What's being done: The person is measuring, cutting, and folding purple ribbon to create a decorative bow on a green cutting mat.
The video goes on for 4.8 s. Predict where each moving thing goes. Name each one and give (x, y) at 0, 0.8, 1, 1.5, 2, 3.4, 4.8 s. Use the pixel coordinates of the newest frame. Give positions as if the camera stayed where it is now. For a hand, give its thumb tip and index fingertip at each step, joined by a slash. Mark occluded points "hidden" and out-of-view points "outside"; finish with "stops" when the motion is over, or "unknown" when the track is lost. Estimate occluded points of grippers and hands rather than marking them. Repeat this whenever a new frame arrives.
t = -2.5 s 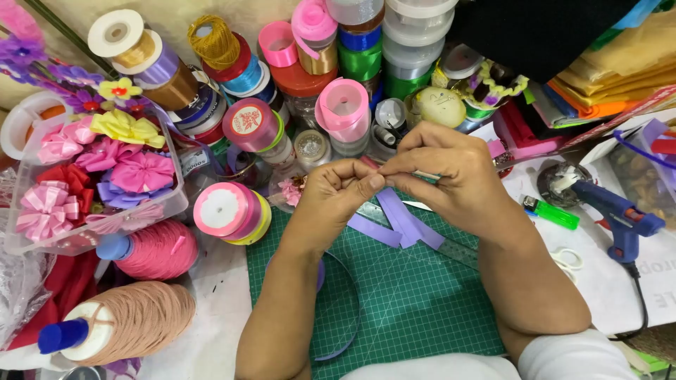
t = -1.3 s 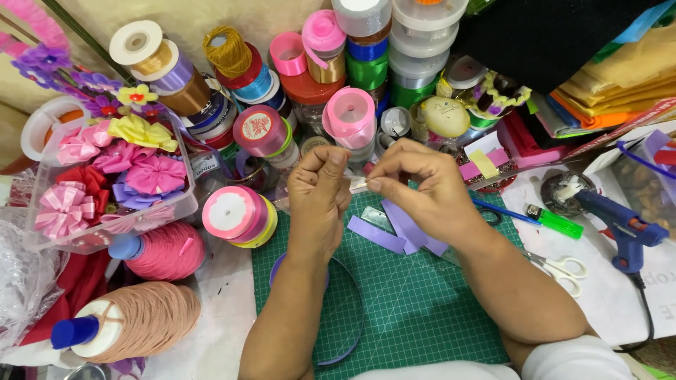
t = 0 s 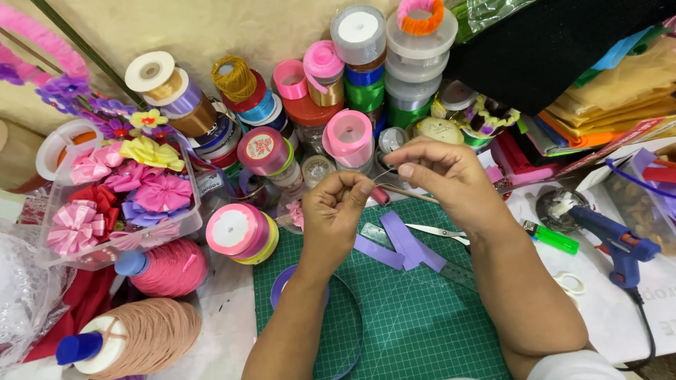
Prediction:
white thread with needle: (383, 173) (377, 184) (376, 182) (372, 182) (385, 183) (404, 189) (375, 177)
left hand: (369, 178)/(372, 186) (360, 175)/(367, 184) (360, 179)/(368, 189) (363, 172)/(369, 184) (373, 180)/(375, 187) (390, 195)/(407, 190) (356, 176)/(370, 176)
right hand: (398, 171)/(389, 159) (381, 200)/(384, 157) (371, 201)/(372, 163) (378, 195)/(379, 174) (397, 175)/(397, 174) (409, 179)/(413, 176) (381, 167)/(380, 165)

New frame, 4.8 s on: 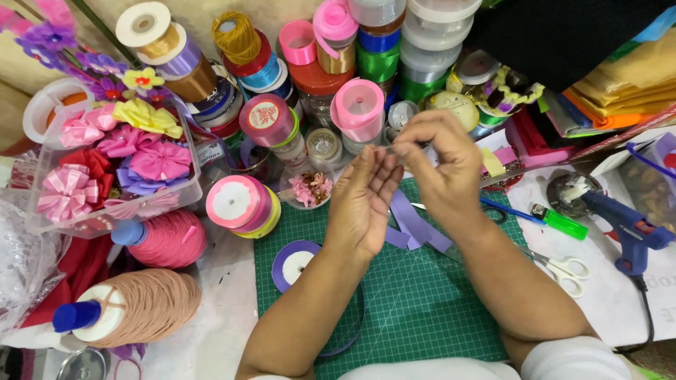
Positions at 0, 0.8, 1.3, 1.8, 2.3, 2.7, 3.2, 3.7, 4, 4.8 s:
left hand: (367, 149)/(382, 149) (381, 150)/(388, 154) (391, 153)/(394, 158) (390, 154)/(394, 160) (381, 155)/(384, 158) (389, 154)/(391, 155) (396, 160)/(397, 159) (398, 157)/(399, 154) (395, 158)/(398, 156) (392, 157)/(397, 159)
right hand: (397, 140)/(396, 138) (392, 149)/(392, 153) (399, 151)/(401, 159) (395, 150)/(399, 153) (386, 153)/(388, 155) (390, 146)/(392, 146) (395, 151)/(402, 143) (398, 147)/(395, 148) stops

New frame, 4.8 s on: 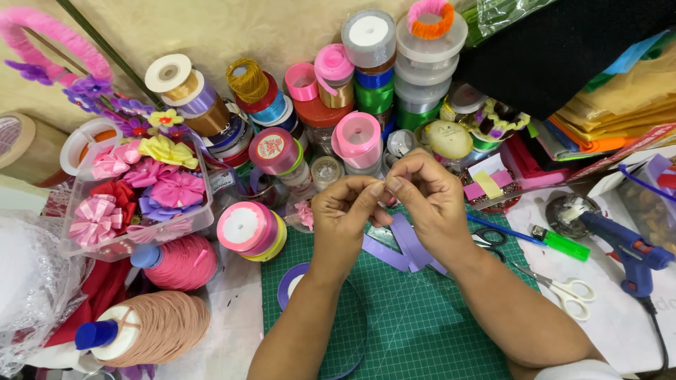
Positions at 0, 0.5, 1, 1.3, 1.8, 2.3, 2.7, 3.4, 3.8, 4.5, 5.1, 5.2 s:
left hand: (382, 185)/(387, 187) (373, 182)/(377, 186) (380, 184)/(385, 186) (381, 185)/(387, 185) (383, 187)/(387, 186) (379, 188)/(384, 188) (380, 186)/(383, 187) (378, 185)/(381, 187) (383, 186)/(383, 182) (386, 190)/(382, 177) (373, 189)/(366, 164) (373, 189)/(366, 164)
right hand: (386, 177)/(384, 181) (385, 179)/(385, 184) (389, 174)/(386, 181) (389, 174)/(387, 180) (392, 177)/(390, 174) (389, 177)/(380, 177) (388, 176)/(380, 177) (386, 176)/(380, 178) (388, 173)/(383, 185) (387, 181)/(384, 195) (382, 182)/(377, 190) (381, 182)/(376, 190)

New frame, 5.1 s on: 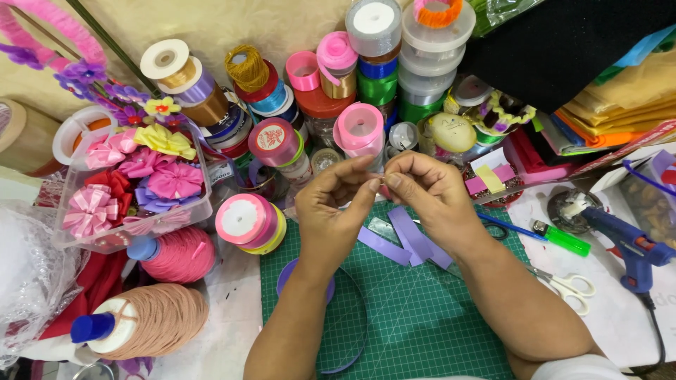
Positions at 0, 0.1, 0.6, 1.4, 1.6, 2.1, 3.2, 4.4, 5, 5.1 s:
white thread with needle: (382, 178) (382, 178) (384, 178) (382, 175) (375, 179) (369, 187) (325, 252) (298, 276) (326, 290) (327, 290)
left hand: (377, 182)/(371, 157) (377, 182)/(370, 157) (385, 181)/(387, 161) (383, 177)/(383, 174) (374, 171)/(377, 171) (362, 186)/(362, 188) (64, 255)/(54, 228) unknown
right hand: (386, 175)/(381, 183) (385, 175)/(380, 183) (385, 174)/(379, 184) (385, 173)/(379, 183) (376, 180)/(372, 175) (380, 180)/(373, 182) (595, 292)/(567, 300) (545, 273)/(534, 268) (513, 300)/(496, 287) (533, 297)/(528, 273)

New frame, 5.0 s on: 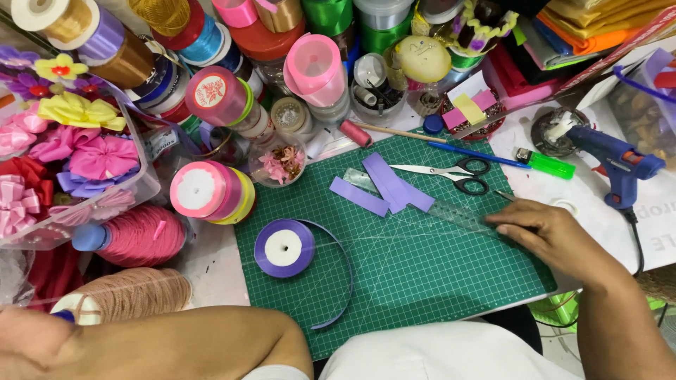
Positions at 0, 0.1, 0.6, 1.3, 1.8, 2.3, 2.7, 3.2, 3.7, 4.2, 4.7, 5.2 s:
white thread with needle: (317, 246) (317, 246) (356, 247) (369, 244) (369, 241) (369, 241) (372, 239) (376, 239) (375, 239) (378, 240) (401, 254) (333, 219)
white-handled scissors: (553, 208) (552, 210) (548, 217) (439, 220) (438, 212) (443, 211) (449, 208) (442, 211) (440, 212) (521, 190) hidden hidden
left hand: outside/(8, 328) (2, 319)/outside (318, 139)/(304, 100) (382, 151)/(377, 112) (381, 154)/(389, 118) (403, 157)/(404, 150) (410, 168)/(411, 161) (403, 179)/(408, 173) (399, 182)/(402, 182) (386, 167)/(390, 161) (393, 199)/(396, 193) (158, 212)/(171, 202)
right hand: (501, 233)/(484, 221) (522, 227)/(516, 203) (561, 237)/(575, 227) (427, 239)/(450, 231) (432, 225)/(458, 221) (433, 227)/(459, 223) (443, 228)/(462, 221) (443, 236)/(460, 228) (444, 236)/(458, 233) (525, 212)/(539, 201) (461, 220)/(459, 160) (458, 245)/(438, 256)

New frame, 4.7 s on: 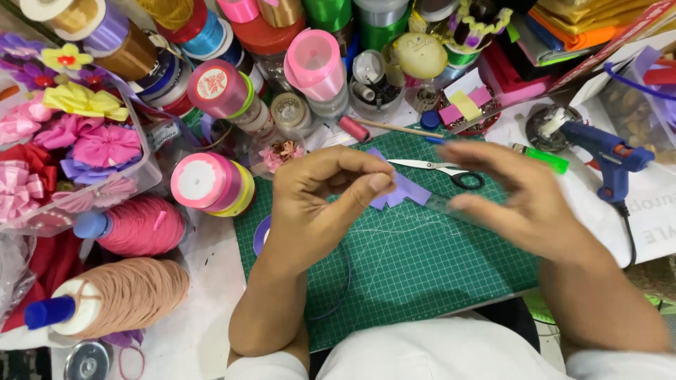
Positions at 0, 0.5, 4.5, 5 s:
white thread with needle: (391, 232) (325, 196) hidden hidden
left hand: (383, 179)/(386, 174) (157, 185)/(170, 177) unknown
right hand: (451, 206)/(449, 148) (445, 224)/(426, 236) (441, 61)/(440, 54) (411, 85)/(415, 85)

